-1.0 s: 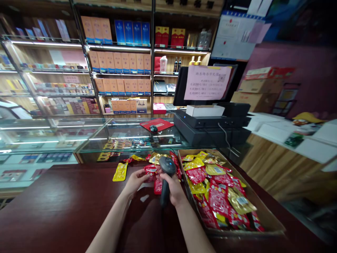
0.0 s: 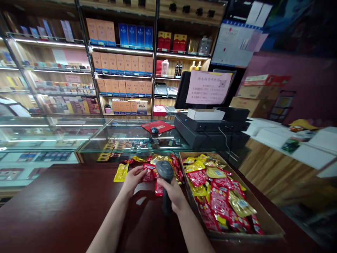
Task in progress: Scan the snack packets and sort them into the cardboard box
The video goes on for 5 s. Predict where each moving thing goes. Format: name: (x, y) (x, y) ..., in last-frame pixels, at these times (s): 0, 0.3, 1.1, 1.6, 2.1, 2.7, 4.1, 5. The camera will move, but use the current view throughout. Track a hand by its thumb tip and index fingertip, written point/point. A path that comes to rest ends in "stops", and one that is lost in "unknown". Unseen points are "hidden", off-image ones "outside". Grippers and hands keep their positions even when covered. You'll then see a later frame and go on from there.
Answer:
dark gray barcode scanner: (166, 181) (160, 185) (248, 190) (239, 180) (153, 171) (130, 173) (163, 188) (171, 194)
red snack packet: (149, 172) (144, 185) (203, 179) (197, 178) stops
yellow snack packet: (121, 173) (121, 173) (121, 173) (121, 173) (121, 173) (121, 172) (152, 182) (154, 196)
left hand: (147, 171)/(147, 167) (130, 168)/(142, 176) (189, 147)/(210, 168) (178, 143)/(194, 160) (113, 146)/(127, 156) (107, 157)/(116, 163) (158, 178)/(152, 172) (153, 180)/(155, 185)
right hand: (158, 179)/(158, 177) (155, 176)/(153, 178) (237, 176)/(229, 173) (230, 167)/(224, 166) (147, 158)/(144, 161) (125, 165)/(126, 167) (156, 180)/(158, 186) (164, 185)/(162, 187)

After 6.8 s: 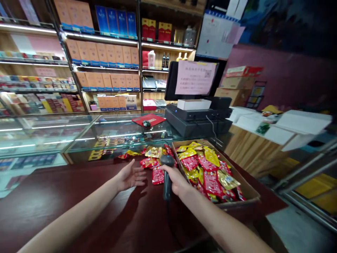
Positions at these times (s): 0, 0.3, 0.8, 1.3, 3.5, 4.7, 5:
dark gray barcode scanner: (167, 174) (166, 175) (161, 182) (153, 180) (241, 162) (139, 155) (133, 151)
red snack packet: (158, 175) (158, 175) (151, 181) (142, 175) (211, 163) (205, 163) (205, 163)
left hand: (136, 159)/(146, 168) (137, 165)/(147, 172) (150, 175)/(148, 177) (143, 170)/(140, 168) (201, 134)/(213, 152) (107, 141)/(119, 149) (117, 150)/(119, 150)
right hand: (160, 168)/(163, 169) (159, 169)/(162, 170) (153, 176)/(154, 175) (144, 178)/(145, 179) (230, 150)/(232, 152) (133, 152)/(135, 152) (128, 154)/(127, 152)

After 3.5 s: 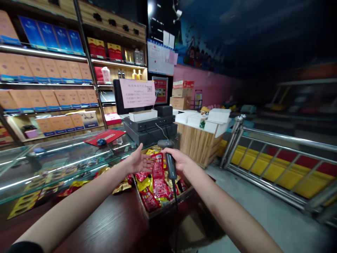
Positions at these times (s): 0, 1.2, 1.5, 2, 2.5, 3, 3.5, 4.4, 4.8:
dark gray barcode scanner: (170, 160) (81, 183) (76, 180) (71, 183) (99, 201) (94, 216) (88, 211) (95, 206) (105, 196)
red snack packet: (67, 192) (67, 192) (66, 190) (71, 195) (86, 223) (82, 222) (77, 199) (88, 186) (85, 199)
yellow snack packet: (80, 184) (80, 184) (82, 189) (86, 199) (90, 211) (106, 200) stops
left hand: (141, 143)/(154, 157) (33, 179)/(57, 183) (54, 185)/(60, 184) (69, 195)/(72, 192) (81, 228)/(87, 209) (82, 219)/(77, 215) (74, 195)/(76, 193) (86, 181)/(86, 181) (82, 184)/(90, 190)
right hand: (162, 152)/(163, 153) (71, 182)/(75, 181) (67, 186)/(67, 184) (69, 191)/(67, 188) (89, 212)/(89, 207) (89, 230)/(87, 225) (79, 227)/(82, 221) (85, 217)/(88, 218) (99, 193)/(98, 191)

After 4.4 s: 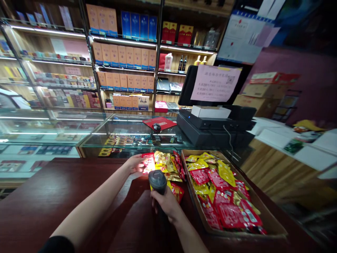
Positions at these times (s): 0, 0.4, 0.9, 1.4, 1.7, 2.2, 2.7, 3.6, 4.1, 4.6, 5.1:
dark gray barcode scanner: (158, 187) (169, 183) (205, 181) (259, 172) (244, 174) (179, 180) (173, 193) (164, 191) (156, 191) (166, 186) (193, 193)
red snack packet: (148, 163) (150, 175) (179, 167) (215, 166) stops
yellow snack packet: (169, 185) (169, 185) (169, 185) (169, 185) (169, 185) (169, 185) (169, 185) (146, 167) (146, 163) (151, 179) (174, 185)
left hand: (149, 159)/(147, 158) (148, 161)/(152, 168) (166, 146)/(177, 159) (204, 137)/(205, 151) (191, 137)/(197, 150) (146, 147)/(155, 157) (145, 162)/(150, 166) (146, 165)/(145, 164) (146, 161)/(146, 160) (149, 169)/(150, 172) (151, 154)/(166, 174)
right hand: (151, 192)/(152, 193) (164, 177)/(162, 175) (197, 172)/(194, 168) (253, 163)/(247, 160) (238, 165)/(232, 160) (175, 173)/(170, 169) (168, 185)/(166, 182) (156, 189)/(155, 189) (147, 195)/(149, 203) (161, 182)/(158, 178) (186, 185)/(181, 181)

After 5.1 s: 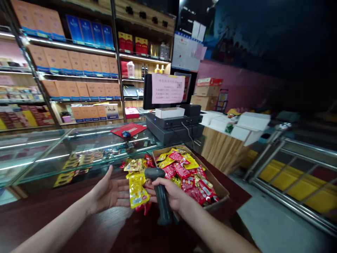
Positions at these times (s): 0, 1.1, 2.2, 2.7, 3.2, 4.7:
dark gray barcode scanner: (160, 190) (184, 189) (143, 204) (133, 206) (135, 200) (177, 159)
yellow snack packet: (138, 190) (173, 177) stops
red snack packet: (144, 207) (144, 207) (132, 197) (122, 175) (124, 177) (159, 158)
left hand: (115, 166)/(135, 181) (136, 154)/(150, 168) (133, 194)/(133, 194) (121, 176)/(120, 172) (123, 179)/(122, 174) (138, 140)/(148, 150)
right hand: (153, 185)/(149, 183) (177, 183)/(170, 177) (136, 203)/(136, 198) (122, 214)/(124, 218) (125, 209)/(126, 205) (172, 153)/(172, 154)

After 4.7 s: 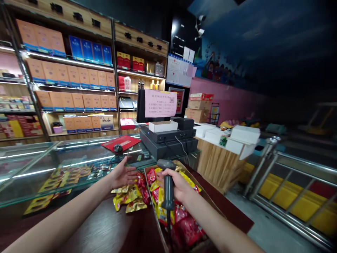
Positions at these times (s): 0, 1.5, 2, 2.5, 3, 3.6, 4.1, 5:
dark gray barcode scanner: (168, 181) (117, 202) (110, 239) (143, 244) (138, 239) (135, 230) (134, 223) (122, 209)
bunch of red and gold snack packets: (131, 195) (125, 206) (107, 234) (102, 244) stops
red snack packet: hidden hidden hidden hidden (120, 218) (133, 190) (132, 186) (120, 176)
left hand: (127, 157)/(137, 168) (112, 210)/(116, 194) (86, 250)/(86, 227) outside/(106, 244) (129, 226)/(129, 219) (132, 196)/(134, 192) (130, 192)/(133, 186) (117, 177)/(121, 172)
right hand: (163, 173)/(163, 175) (112, 213)/(115, 197) outside/(97, 243) outside/(131, 237) (128, 252)/(130, 243) unknown

